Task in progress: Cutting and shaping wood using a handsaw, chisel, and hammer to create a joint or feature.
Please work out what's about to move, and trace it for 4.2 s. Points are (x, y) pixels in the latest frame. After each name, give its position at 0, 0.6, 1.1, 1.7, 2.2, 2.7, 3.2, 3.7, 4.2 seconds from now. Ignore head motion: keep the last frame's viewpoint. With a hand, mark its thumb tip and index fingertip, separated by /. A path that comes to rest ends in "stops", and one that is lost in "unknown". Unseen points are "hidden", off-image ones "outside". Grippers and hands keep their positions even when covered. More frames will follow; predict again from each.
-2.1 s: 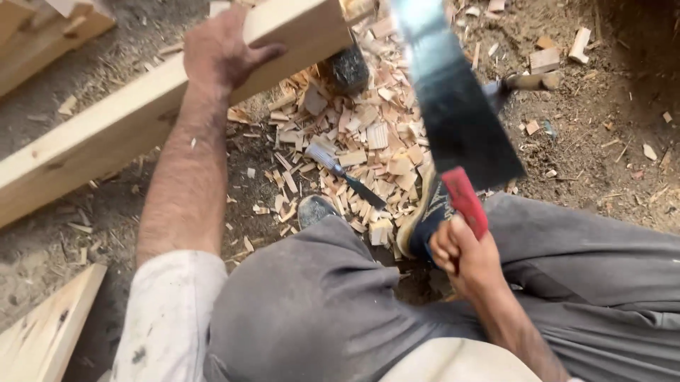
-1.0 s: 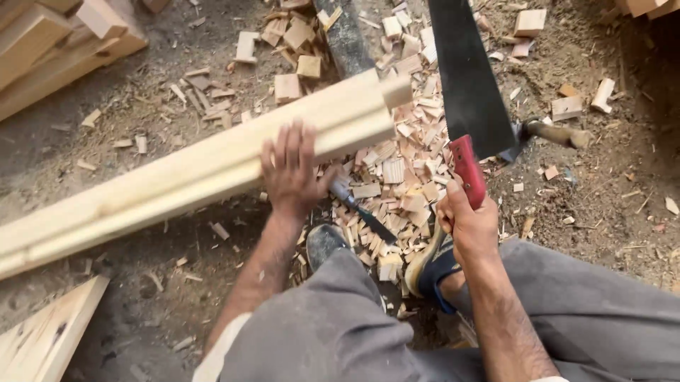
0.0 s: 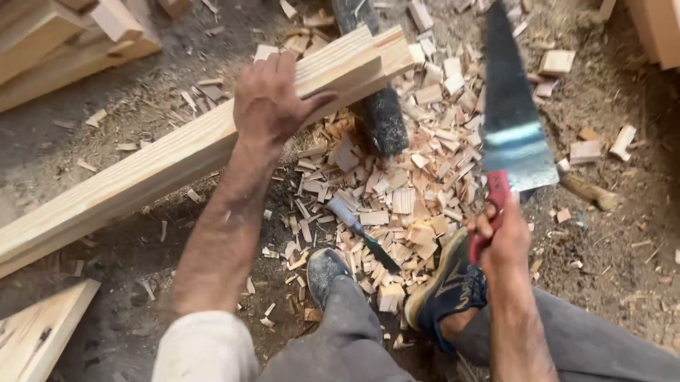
long wooden beam with tenon: (191, 151) (172, 155) (170, 156) (159, 190) (161, 199) (172, 177) (188, 217) (180, 227) (193, 223)
handsaw with red handle: (510, 122) (387, 95) (434, 218) (435, 182) (433, 250) (424, 166) stops
adze hammer with wooden handle: (579, 187) (579, 187) (579, 187) (579, 187) (579, 187) (579, 187) (539, 161) (523, 179) (460, 220)
left hand: (331, 95)/(282, 82) (322, 86)/(277, 70) (307, 75)/(268, 67) (326, 114)/(277, 92) (308, 112)/(285, 107) (324, 109)/(279, 86) (344, 160)/(309, 135) (337, 173)/(311, 157) (330, 177)/(311, 156)
right hand: (513, 195)/(489, 202) (410, 164)/(409, 188) (478, 337)/(474, 336) (464, 270)/(459, 273) (482, 365)/(479, 348) (468, 221)/(464, 216) (560, 171)/(531, 167) (534, 153)/(517, 148) (436, 228)/(413, 234)

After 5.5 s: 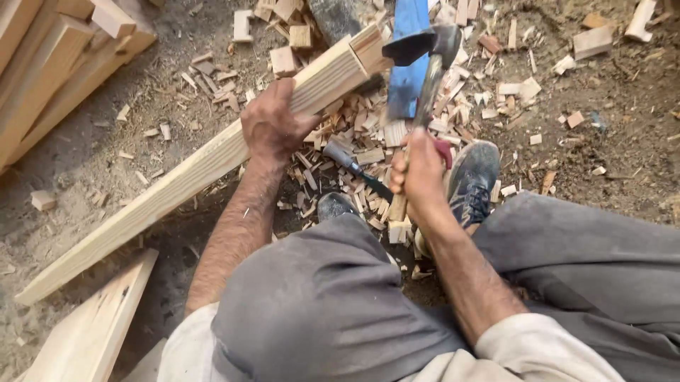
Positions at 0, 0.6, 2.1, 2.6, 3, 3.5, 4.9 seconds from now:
long wooden beam with tenon: (202, 170) (198, 165) (187, 194) (178, 177) (182, 182) (182, 178) (186, 178)
adze hammer with wooden handle: (425, 104) (471, 93) (416, 96) (429, 46) (455, 46) (378, 73) (378, 66)
left hand: (317, 104)/(292, 85) (313, 101)/(290, 84) (323, 129)/(277, 74) (329, 120)/(277, 63) (325, 121)/(273, 60) (322, 124)/(272, 60) (304, 119)/(263, 53)
right hand: (419, 129)/(407, 143) (467, 119)/(441, 131) (439, 124)/(417, 142) (452, 85)/(425, 104) (468, 78)/(444, 91) (429, 103)/(410, 123) (414, 99)/(399, 115)

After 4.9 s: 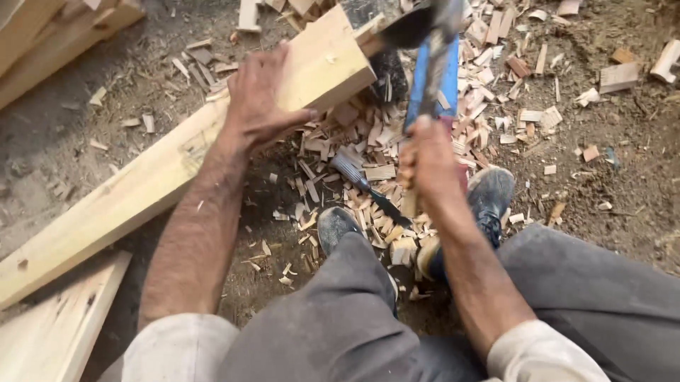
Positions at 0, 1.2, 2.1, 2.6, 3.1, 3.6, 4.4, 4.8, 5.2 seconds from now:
long wooden beam with tenon: (175, 164) (173, 156) (171, 147) (168, 149) (164, 158) (163, 167) (185, 161) (203, 148) (203, 145)
adze hammer with wooden handle: (430, 90) (531, 66) (492, 34) (437, 73) (429, 89) (436, 104) (437, 103) (446, 98) (436, 102)
left hand: (314, 113)/(275, 32) (303, 100)/(277, 39) (309, 107)/(279, 36) (308, 108)/(278, 35) (310, 114)/(276, 40) (305, 115)/(276, 44) (322, 117)/(299, 35) (318, 104)/(298, 29) (317, 104)/(297, 29)
right hand: (440, 113)/(419, 126) (508, 83)/(484, 91) (453, 74)/(444, 82) (454, 93)/(452, 88) (433, 116)/(423, 130) (430, 137)/(413, 149) (440, 132)/(421, 142) (480, 114)/(449, 126) (477, 120)/(450, 134)

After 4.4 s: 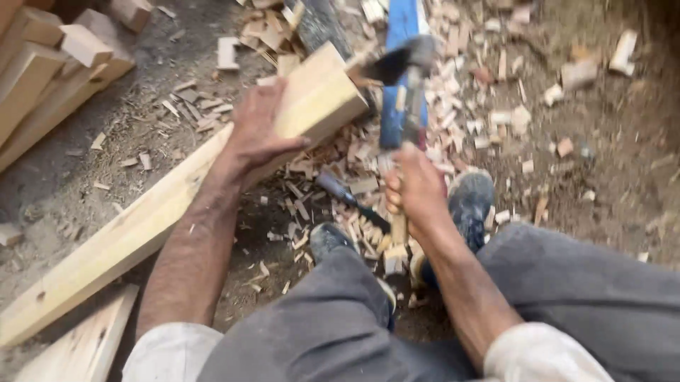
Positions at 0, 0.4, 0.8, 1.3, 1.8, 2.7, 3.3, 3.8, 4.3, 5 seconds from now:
long wooden beam with tenon: (186, 199) (201, 186) (202, 183) (193, 190) (165, 191) (183, 180) (166, 177) (162, 170) (165, 193) (156, 211)
handsaw with red handle: (402, 93) (402, 93) (402, 93) (402, 93) (402, 93) (412, 86) (378, 76) (377, 141) (420, 91) (376, 76)
adze hammer with wooden handle: (410, 122) (417, 116) (409, 120) (403, 131) (515, 95) stops
left hand: (310, 146)/(283, 76) (303, 135)/(282, 71) (302, 135)/(281, 71) (304, 141)/(282, 75) (282, 116)/(290, 89) (294, 94)/(252, 73) (286, 76)/(244, 74) (289, 73)/(245, 64) (291, 90)/(250, 89) (272, 153)/(237, 148)
right hand: (419, 149)/(402, 160) (450, 128)/(424, 142) (450, 134)/(427, 149) (402, 150)/(388, 166) (502, 111)/(493, 119) (420, 169)/(439, 158) (420, 156)/(404, 185) (439, 241)/(441, 252) (429, 195)/(447, 197) (313, 126)/(289, 91)

